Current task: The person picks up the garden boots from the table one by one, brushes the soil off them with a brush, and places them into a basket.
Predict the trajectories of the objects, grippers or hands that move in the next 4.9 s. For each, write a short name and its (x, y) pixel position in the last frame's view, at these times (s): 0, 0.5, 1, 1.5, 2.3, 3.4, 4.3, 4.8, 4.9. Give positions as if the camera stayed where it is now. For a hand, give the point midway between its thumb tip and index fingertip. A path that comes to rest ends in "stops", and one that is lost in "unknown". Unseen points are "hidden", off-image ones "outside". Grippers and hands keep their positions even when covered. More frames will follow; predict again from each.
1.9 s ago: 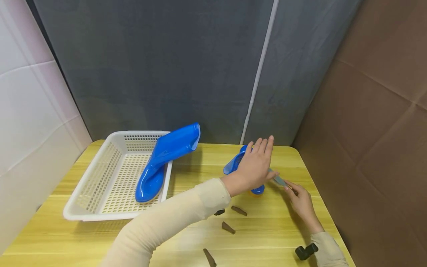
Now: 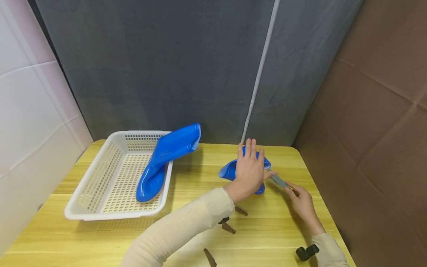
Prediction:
blue rubber boot: (244, 169) (246, 169) (258, 174) (261, 177) (261, 177) (265, 187) (266, 188) (267, 191) (267, 192)
gray-blue brush: (281, 182) (280, 181) (289, 178) (296, 175) (294, 172) (280, 174) (287, 177) (294, 173) (295, 173)
left hand: (259, 159) (258, 155) (258, 159) (263, 166) (255, 171) (251, 192) (252, 189) (258, 189) (259, 192)
right hand: (275, 184) (276, 184) (284, 181) (291, 178) (290, 175) (276, 176) (283, 179) (290, 175) (291, 175)

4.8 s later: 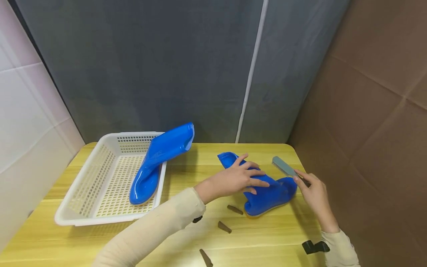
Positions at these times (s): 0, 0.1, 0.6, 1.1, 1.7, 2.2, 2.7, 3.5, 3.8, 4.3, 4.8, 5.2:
blue rubber boot: (262, 189) (262, 191) (260, 190) (261, 190) (260, 190) (257, 203) (256, 209) stops
gray-blue brush: (288, 170) (288, 170) (285, 168) (287, 168) (288, 168) (293, 167) (292, 167) (290, 167) (289, 168) (281, 175) (273, 179) (273, 177)
brown piece of mock soil: hidden hidden hidden hidden hidden hidden hidden hidden (262, 180) (258, 180) (255, 181) (251, 182)
left hand: (253, 188) (254, 190) (263, 178) (254, 156) (250, 154) (262, 158) (263, 162) unknown
right hand: (284, 173) (285, 173) (282, 172) (283, 171) (284, 172) (288, 170) (287, 170) (285, 171) (285, 171) (277, 177) (269, 180) (268, 179)

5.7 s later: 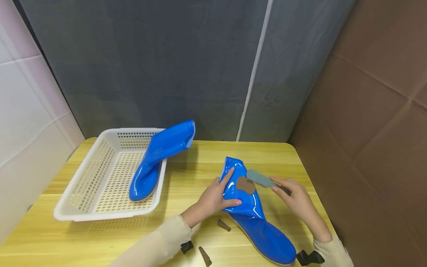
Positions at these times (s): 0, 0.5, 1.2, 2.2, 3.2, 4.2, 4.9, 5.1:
gray-blue brush: (265, 182) (257, 188) (251, 195) (253, 182) (250, 184) (253, 174) (245, 189) (244, 194)
brown piece of mock soil: (246, 185) (241, 190) (239, 185) (241, 188) hidden (238, 182) (234, 185) (234, 186)
left hand: (228, 183) (225, 188) (226, 187) (219, 187) unknown
right hand: (261, 182) (253, 189) (247, 195) (250, 184) (246, 187) (250, 177) (242, 189) (240, 193)

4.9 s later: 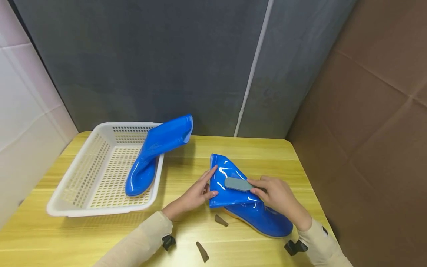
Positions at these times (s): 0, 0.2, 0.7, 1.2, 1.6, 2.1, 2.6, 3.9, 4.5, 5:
gray-blue brush: (243, 185) (242, 190) (245, 173) (242, 179) (241, 189) (239, 193) (241, 183) (234, 191) (250, 177) (261, 173)
brown piece of mock soil: (232, 181) (231, 182) (234, 180) (234, 184) (233, 186) (231, 188) (230, 190) (232, 215) (245, 248) (245, 248)
left hand: (208, 177) (207, 180) (208, 181) (208, 181) (208, 180) (207, 179) (206, 179) (206, 178) (208, 173) (217, 164)
right hand: (239, 185) (238, 189) (242, 175) (239, 179) (238, 188) (237, 192) (238, 183) (232, 193) (248, 179) (257, 175)

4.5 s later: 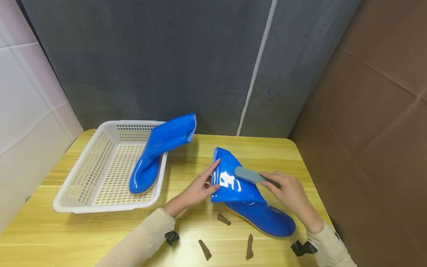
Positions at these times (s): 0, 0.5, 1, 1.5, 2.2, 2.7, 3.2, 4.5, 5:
blue rubber boot: (247, 199) (249, 197) (251, 196) (253, 197) (252, 196) (254, 197) stops
gray-blue brush: (254, 177) (264, 173) (268, 174) (273, 174) (278, 173) (279, 173) (280, 173) (281, 174) (282, 177)
left hand: (211, 171) (220, 163) (228, 155) (240, 154) (247, 156) (255, 167) (252, 158) (255, 165) (254, 172)
right hand: (251, 178) (260, 175) (264, 174) (268, 175) (274, 174) (274, 174) (276, 175) (278, 176) (278, 179)

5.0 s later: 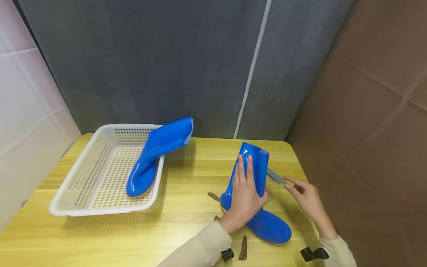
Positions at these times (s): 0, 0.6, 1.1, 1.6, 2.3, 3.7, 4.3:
blue rubber boot: (252, 196) (253, 196) (253, 196) (251, 194) (245, 192) (238, 176) (237, 176)
gray-blue brush: (278, 179) (283, 185) (283, 186) (284, 184) (282, 185) (274, 188) (274, 189)
brown piece of mock soil: (244, 248) (244, 248) (244, 248) (237, 250) (229, 249) (216, 235) (216, 235)
left hand: (250, 174) (250, 187) (247, 194) (245, 189) (241, 188) (224, 171) (223, 171)
right hand: (274, 180) (274, 185) (275, 185) (275, 184) (275, 185) (269, 193) (270, 194)

